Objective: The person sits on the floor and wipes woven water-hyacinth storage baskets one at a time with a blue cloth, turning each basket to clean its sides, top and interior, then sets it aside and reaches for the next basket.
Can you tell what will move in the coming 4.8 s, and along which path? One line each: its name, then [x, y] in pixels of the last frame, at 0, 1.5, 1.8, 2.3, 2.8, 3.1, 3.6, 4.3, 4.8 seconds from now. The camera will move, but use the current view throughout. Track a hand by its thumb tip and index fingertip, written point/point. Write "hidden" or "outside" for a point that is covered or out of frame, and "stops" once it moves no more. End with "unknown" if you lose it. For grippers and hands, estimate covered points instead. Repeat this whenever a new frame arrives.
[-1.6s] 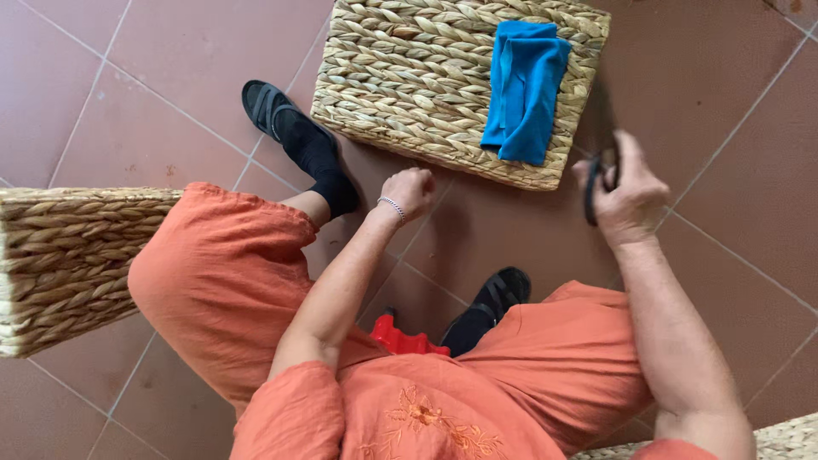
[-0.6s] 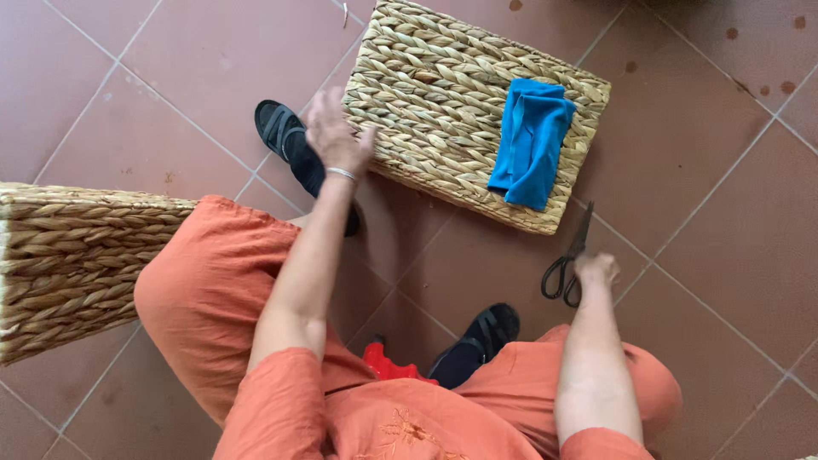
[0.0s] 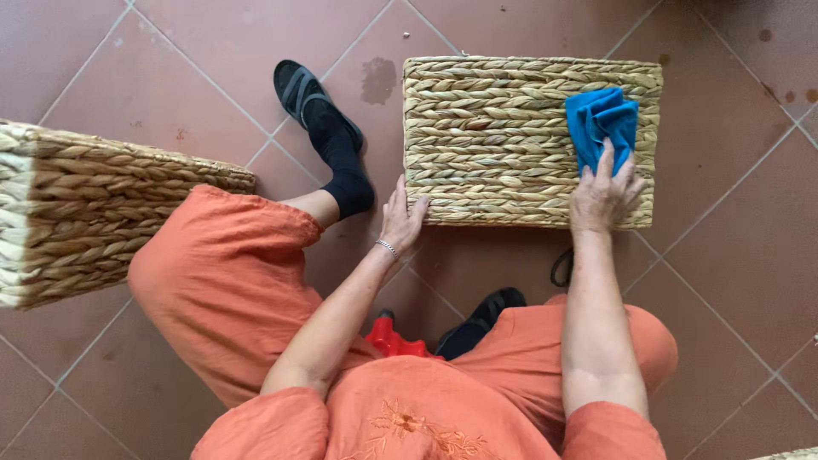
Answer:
blue cloth: [601, 128] [672, 121] [412, 114] [637, 175] [559, 162] [566, 175] [642, 186] [613, 91] [441, 205]
woven water-hyacinth basket: [529, 141] [520, 146] [524, 144] [522, 139] [515, 140] [518, 138] [512, 136] [516, 150] [517, 140]
left hand: [427, 194]/[404, 166] [421, 188]/[403, 157] [418, 190]/[399, 162] [435, 207]/[412, 159] [433, 233]/[402, 162] [434, 230]/[401, 158] [434, 231]/[399, 162] [432, 239]/[397, 172] [427, 234]/[397, 174]
right hand: [580, 167]/[603, 135] [639, 123]/[649, 123] [431, 145]/[417, 122] [609, 184]/[614, 187] [561, 198]/[561, 180] [539, 205]/[549, 193] [612, 208]/[632, 190] [612, 109]/[618, 109] [470, 234]/[455, 217]

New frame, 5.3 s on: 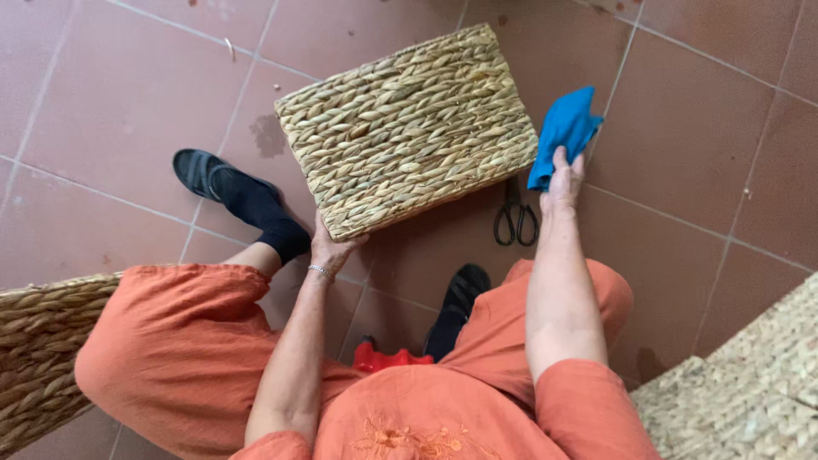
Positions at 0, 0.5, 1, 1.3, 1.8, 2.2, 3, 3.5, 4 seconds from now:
blue cloth: [566, 133] [557, 52] [316, 184] [531, 72] [405, 145] [400, 154] [332, 231] [518, 108] [433, 125]
woven water-hyacinth basket: [406, 132] [417, 187] [419, 151] [407, 144] [408, 143] [406, 141] [404, 138] [398, 144] [409, 143]
left hand: [369, 233]/[330, 194] [315, 222]/[306, 211] [291, 197]/[287, 178] [282, 184]/[282, 166] [273, 187]/[284, 166] [268, 187]/[286, 166] [269, 185]/[290, 167] [268, 188]/[288, 166] [277, 184]/[283, 164]
right hand: [559, 135]/[572, 121] [540, 91]/[555, 74] [372, 202]/[350, 186] [514, 109]/[522, 93] [446, 187]/[432, 167] [419, 212]/[410, 193] [381, 257]/[361, 242] [498, 161]/[503, 141] [463, 171]/[455, 150]

